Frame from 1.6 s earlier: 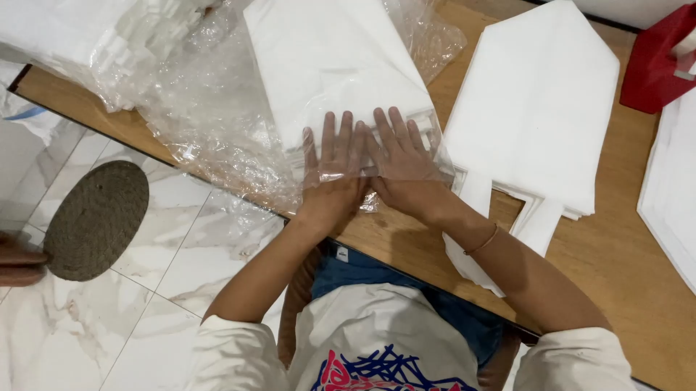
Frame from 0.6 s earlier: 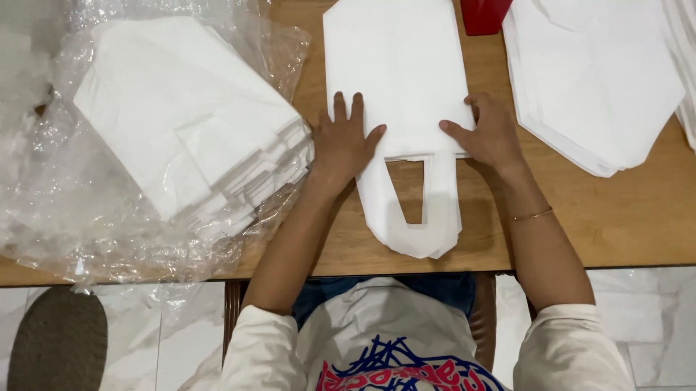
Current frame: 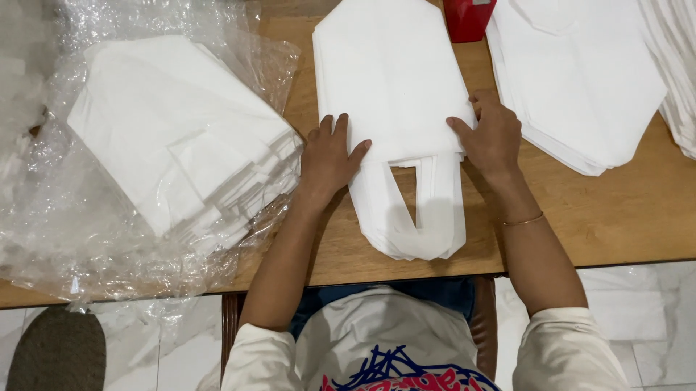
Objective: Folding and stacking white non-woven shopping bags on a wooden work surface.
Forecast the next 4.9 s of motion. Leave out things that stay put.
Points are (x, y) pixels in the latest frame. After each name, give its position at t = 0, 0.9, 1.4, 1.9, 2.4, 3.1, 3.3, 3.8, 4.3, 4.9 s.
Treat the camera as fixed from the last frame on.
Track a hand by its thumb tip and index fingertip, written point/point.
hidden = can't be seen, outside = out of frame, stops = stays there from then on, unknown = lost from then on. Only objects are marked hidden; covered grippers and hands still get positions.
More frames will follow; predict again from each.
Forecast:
white non-woven bag bundle: (391, 81) (408, 62) (408, 67) (413, 28) (387, 47) (415, 77) (414, 87) (422, 95) (457, 102) (432, 123)
left hand: (366, 139)/(342, 116) (327, 59)/(310, 24) (368, 96)/(331, 30) (369, 46)/outside (414, 88)/(441, 58) (431, 109)/(413, 37) (433, 104)/(424, 42) (434, 105)/(420, 44) (395, 107)/(362, 97) (367, 99)/(394, 108)
right hand: (452, 119)/(472, 100) outside (483, 63)/(524, 24) (484, 50)/(491, 49) (478, 38)/outside (491, 79)/(479, 22) (480, 97)/(456, 51) (483, 96)/(492, 87) (579, 108)/(622, 78) (528, 141)/(535, 121)

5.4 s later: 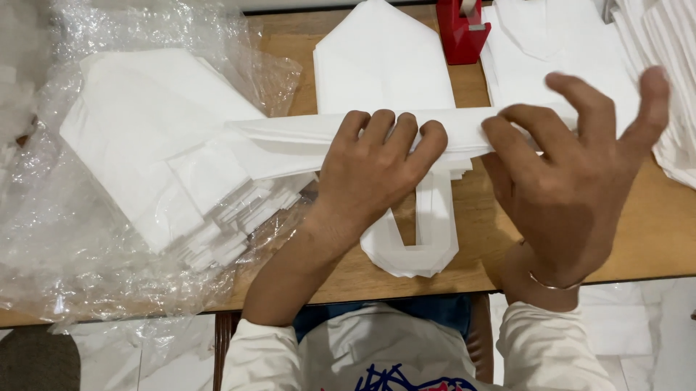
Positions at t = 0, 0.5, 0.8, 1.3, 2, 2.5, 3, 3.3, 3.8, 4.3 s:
white non-woven bag bundle: (419, 133) (422, 113) (424, 128) (416, 133) (398, 131) (402, 139) (388, 135) (373, 158) (351, 217) (344, 259)
clear plastic packing sleeve: (183, 159) (183, 159) (183, 159) (183, 159) (183, 159) (183, 159) (183, 159) (183, 159) (183, 159) (198, 163)
left hand: (397, 122)/(419, 132) (345, 106)/(365, 116) (358, 111)/(378, 124) (356, 110)/(377, 125) (328, 100)/(348, 112) (361, 116)/(377, 119) (331, 98)/(339, 110) (327, 139)/(347, 154) (196, 236)/(215, 222) (194, 182)/(192, 196)
right hand: (496, 118)/(497, 128) (511, 104)/(531, 89) (470, 108)/(461, 125) (456, 122)/(489, 125) (448, 117)/(466, 125) (435, 130)/(461, 130) (475, 113)/(497, 119) (421, 170)/(408, 134) (391, 234)/(387, 206) (385, 286)/(377, 258)

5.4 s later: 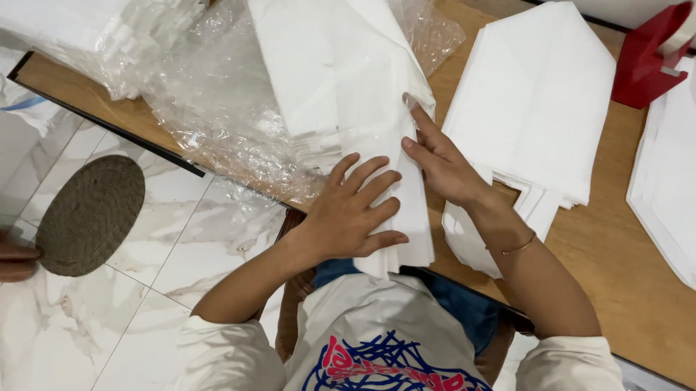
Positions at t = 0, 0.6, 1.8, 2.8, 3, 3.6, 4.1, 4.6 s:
white non-woven bag bundle: (381, 157) (388, 161) (380, 150) (357, 93) (349, 78) (344, 49) stops
clear plastic packing sleeve: (348, 87) (355, 83) (353, 73) stops
left hand: (411, 238)/(390, 209) (336, 222)/(318, 207) (388, 171)/(362, 119) (390, 186)/(389, 135) (385, 150)/(379, 108) (377, 162)/(360, 118) (372, 173)/(352, 124) (518, 237)/(531, 205)
right hand: (412, 134)/(414, 99) (439, 131)/(434, 114) (437, 148)/(436, 131) (433, 154)/(439, 132) (401, 196)/(406, 181) (370, 163)/(369, 114) (369, 154)/(370, 107) (544, 147)/(545, 136)

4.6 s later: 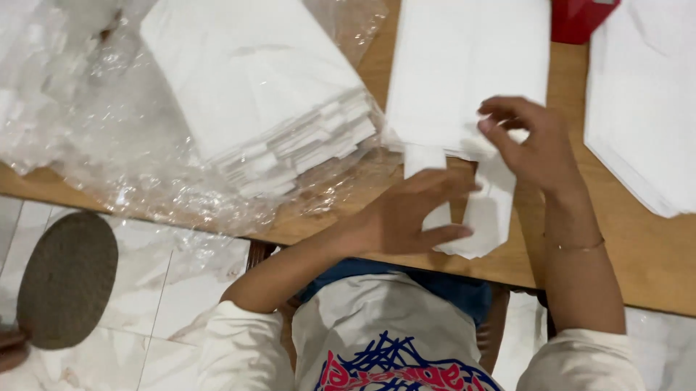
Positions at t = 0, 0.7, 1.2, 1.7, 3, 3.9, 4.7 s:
white non-woven bag bundle: (470, 71) (470, 71) (503, 57) (553, 10) (585, 19) (529, 57) (518, 69)
left hand: (469, 231)/(479, 188) (439, 122)/(417, 86) (447, 87)/(438, 72) (483, 6)/outside (541, 76)/outside (518, 119)/(546, 82) (534, 60)/(546, 44)
right hand: (480, 122)/(479, 108) (524, 124)/(549, 108) (600, 64)/(609, 67) outside (684, 19)/outside (633, 39)/outside (593, 90)/(589, 54)

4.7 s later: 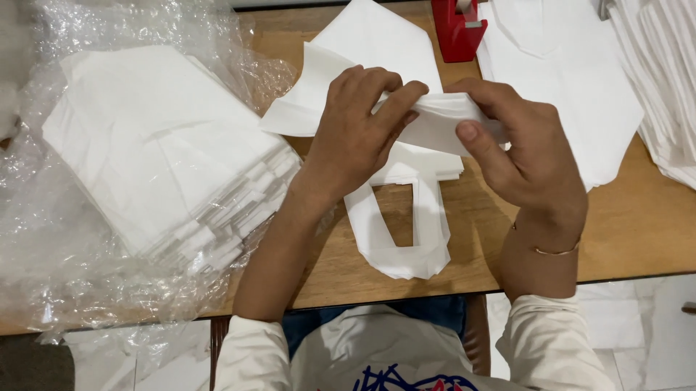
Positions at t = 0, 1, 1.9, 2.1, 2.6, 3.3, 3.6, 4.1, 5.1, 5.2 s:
white non-woven bag bundle: (408, 109) (413, 100) (351, 162) (359, 191) (329, 260) (254, 245) (249, 230) (264, 220) (260, 224) (250, 227)
clear plastic packing sleeve: (174, 157) (174, 157) (174, 157) (174, 157) (176, 181) (149, 202) (149, 202) (189, 182) (186, 165) (186, 165)
left hand: (412, 104)/(417, 90) (327, 104)/(365, 97) (296, 233)/(284, 208) (175, 242)/(193, 231) (178, 187)/(167, 208) (295, 307)/(278, 276) (306, 301)/(278, 257) (234, 284)/(234, 249) (274, 219)/(231, 177) (269, 209)/(226, 167)
right hand: (462, 124)/(453, 93) (462, 137)/(529, 51) (391, 184)/(383, 154) (411, 221)/(411, 197) (364, 285)/(344, 246) (204, 254)/(171, 206) (232, 216)/(206, 180) (285, 193)/(265, 153) (301, 206)/(291, 157) (310, 230)/(289, 183)

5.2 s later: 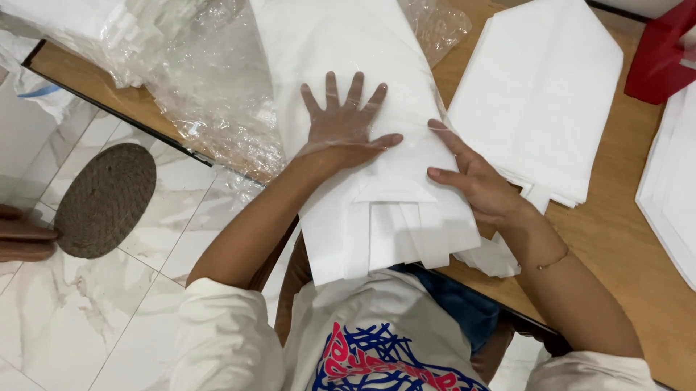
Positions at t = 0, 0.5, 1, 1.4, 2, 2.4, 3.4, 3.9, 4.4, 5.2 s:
white non-woven bag bundle: (370, 147) (371, 124) (356, 83) (339, 55) (341, 42) stops
white non-woven bag bundle: (535, 100) (535, 100) (535, 100) (535, 100) (535, 100) (535, 100) (535, 100) (579, 86) (644, 71) (631, 65)
left hand: (403, 136)/(383, 85) (402, 94)/(381, 63) (393, 192)/(400, 142) (360, 159)/(372, 92) (364, 156)/(357, 116) (389, 194)/(386, 148) (515, 136)/(499, 98) (545, 146)/(536, 99) (615, 68)/(623, 14) (642, 62)/outside
right hand: (430, 170)/(428, 124) (436, 209)/(451, 166) (424, 125)/(451, 106) (379, 175)/(379, 138) (366, 151)/(367, 111) (396, 188)/(383, 161) (579, 159)/(602, 148) (641, 143)/(654, 122) outside outside

